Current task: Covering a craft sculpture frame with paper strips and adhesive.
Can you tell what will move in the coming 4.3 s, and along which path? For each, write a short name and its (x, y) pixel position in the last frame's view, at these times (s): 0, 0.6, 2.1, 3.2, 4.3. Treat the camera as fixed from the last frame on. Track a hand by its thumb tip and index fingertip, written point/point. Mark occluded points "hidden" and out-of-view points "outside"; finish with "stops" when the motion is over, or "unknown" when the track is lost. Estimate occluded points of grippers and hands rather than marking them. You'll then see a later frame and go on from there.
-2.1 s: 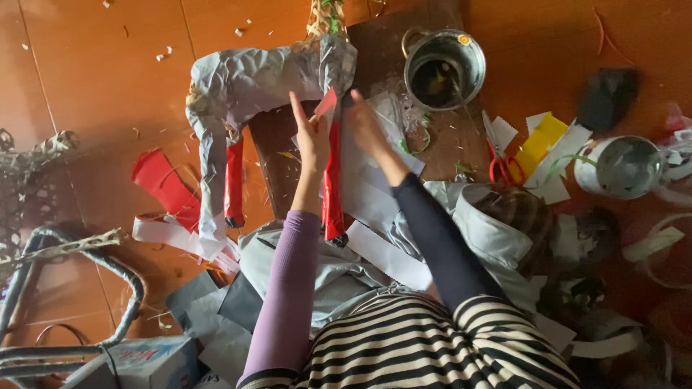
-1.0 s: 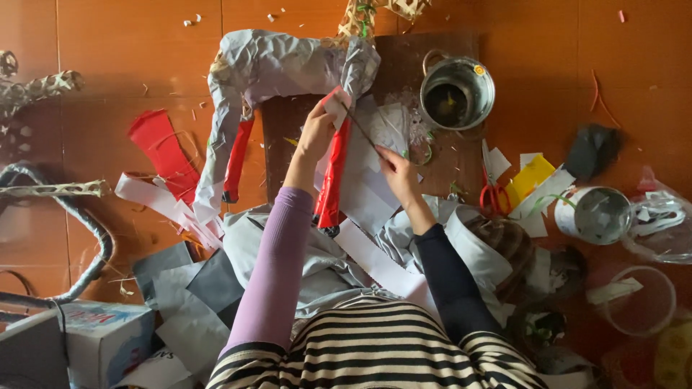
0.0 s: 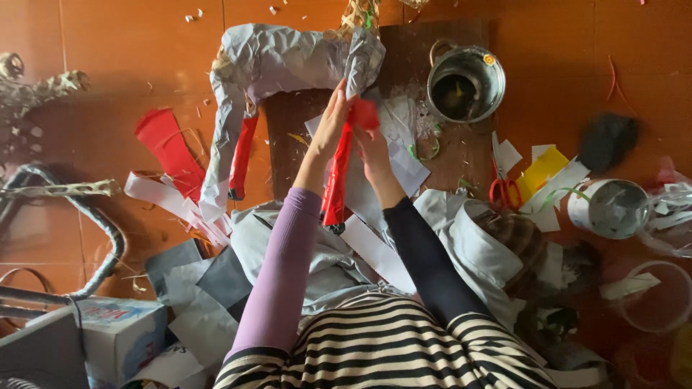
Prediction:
paper-covered horse sculpture: (297, 61) (293, 56) (349, 29) stops
stack of grey paper sheets: (378, 168) (378, 168) (377, 135) (376, 136) (413, 150)
long white-backed red paper strip: (378, 254) (378, 254) (378, 254) (378, 254) (453, 279)
left hand: (340, 93)/(346, 78) (354, 121)/(338, 97) (347, 176)/(351, 175) (367, 164)/(363, 164) (380, 233)/(385, 229)
right hand: (356, 126)/(355, 125) (371, 110)/(369, 106) (387, 188)/(394, 177) (363, 191)/(362, 176) (470, 194)/(470, 174)

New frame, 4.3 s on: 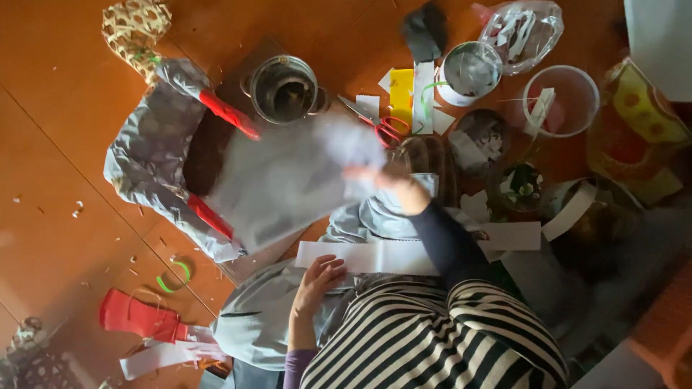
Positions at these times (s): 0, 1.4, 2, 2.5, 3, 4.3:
stack of grey paper sheets: (294, 182) (385, 66) stops
black paper piece: outside outside outside outside outside (235, 332)
long white-backed red paper strip: (405, 254) (353, 270) stops
left hand: (329, 267)/(333, 256) (217, 348)/(222, 337) outside outside (256, 351)/(251, 348) (278, 297)/(271, 293)
right hand: (357, 180)/(345, 164) (360, 102)/(362, 86) (289, 331)/(286, 331) (271, 313)/(271, 309) (254, 327)/(253, 337) (285, 312)/(283, 308)

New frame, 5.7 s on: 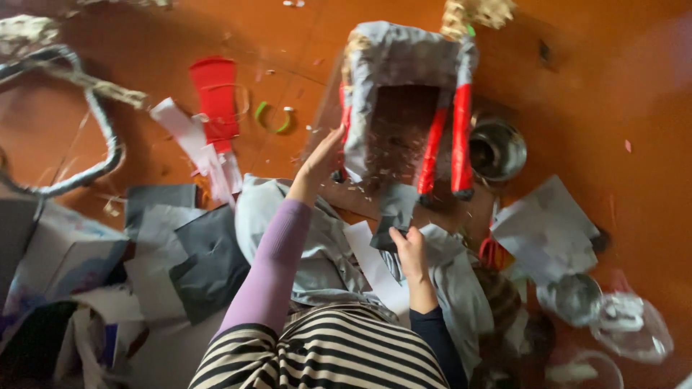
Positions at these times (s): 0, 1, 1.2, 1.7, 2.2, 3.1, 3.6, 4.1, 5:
paper-covered horse sculpture: (409, 59) (437, 74) (436, 79) (425, 73) (407, 107) (369, 115) (370, 100) (376, 89) (422, 72)
black paper piece: (394, 216) (399, 209) (396, 212) (396, 206) (381, 202) (334, 174) (343, 164) (347, 165) (371, 178)
left hand: (343, 129)/(351, 132) (367, 199)/(378, 158) (374, 194)/(378, 166) (381, 170)/(371, 142) (328, 199)/(330, 221) (330, 174)/(351, 179) (358, 174)/(363, 169) (357, 167)/(361, 162) (380, 156)/(375, 146)
right hand: (393, 229)/(392, 227) (398, 221)/(401, 223) (395, 224)/(396, 220) (387, 216)/(390, 208) (375, 213)/(363, 208) (373, 207)/(366, 200) (370, 164)/(373, 160) (363, 154)/(372, 153) (364, 147)/(384, 126)

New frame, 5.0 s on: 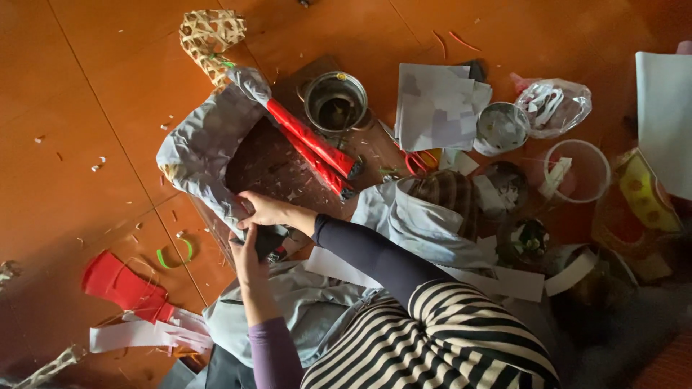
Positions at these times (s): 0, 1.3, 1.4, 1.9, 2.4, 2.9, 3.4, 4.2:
paper-covered horse sculpture: (208, 138) (212, 134) (212, 132) (189, 190) (205, 207) (205, 207) (190, 163) (198, 125)
black paper piece: (268, 238) (272, 231) (271, 232) (264, 236) (258, 239) (253, 247) (255, 250) (254, 233)
left hand: (248, 224)/(240, 218) (253, 223)/(236, 216) (252, 222)/(237, 215) (241, 230)/(225, 225) (245, 233)/(232, 226) (241, 234)/(230, 227) (233, 234)/(240, 223) (247, 216)/(246, 212)
right hand: (236, 227)/(235, 195) (313, 218)/(308, 217) (309, 216)/(306, 216) (304, 213)/(309, 211) (257, 236)/(247, 237) (240, 219)/(247, 201) (209, 224)/(211, 192) (277, 230)/(270, 236)

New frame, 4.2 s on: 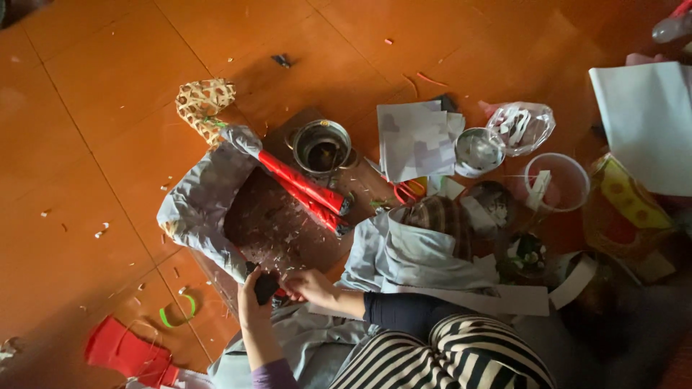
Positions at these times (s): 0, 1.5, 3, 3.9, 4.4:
paper-covered horse sculpture: (205, 189) (211, 196) (206, 196) (196, 201) (202, 186)
black paper piece: (265, 284) (261, 297) (264, 292) (254, 298) (257, 297)
long white-backed red paper strip: (432, 297) (432, 297) (432, 297) (334, 300) (356, 303)
left hand: (257, 268)/(256, 264) (255, 278)/(259, 278) (257, 278)/(256, 274) (245, 283)/(245, 275) (249, 282)/(247, 274)
right hand: (287, 278)/(281, 285) (260, 294)/(268, 292) (377, 286)/(364, 262) (346, 314)/(326, 293) (343, 300)/(335, 289)

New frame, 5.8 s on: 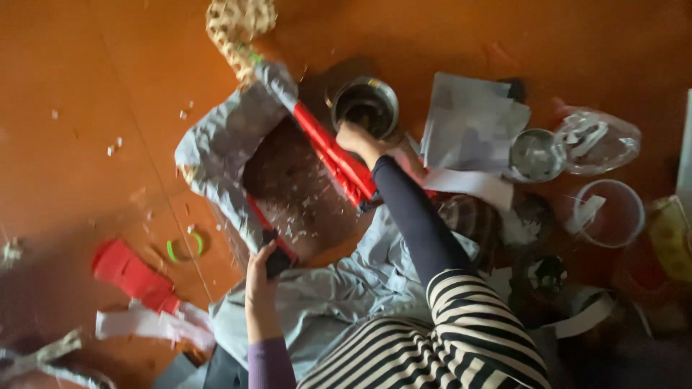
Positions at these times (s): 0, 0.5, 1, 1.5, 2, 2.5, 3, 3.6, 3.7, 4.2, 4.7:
long white-backed red paper strip: (438, 178) (434, 164) (422, 191) (420, 194) stops
left hand: (271, 242)/(271, 235) (274, 234)/(275, 227) (276, 230)/(274, 220) (276, 232)/(274, 226) (275, 234)/(276, 230) stops
right hand: (341, 133)/(341, 132) (368, 152)/(362, 148) (346, 205)/(338, 195) (340, 217)/(331, 210) (335, 224)/(325, 217) (333, 228)/(324, 219) (334, 230)/(324, 221) (333, 232)/(322, 225) (332, 232)/(323, 226) (330, 234)/(318, 227) (330, 234)/(317, 228)

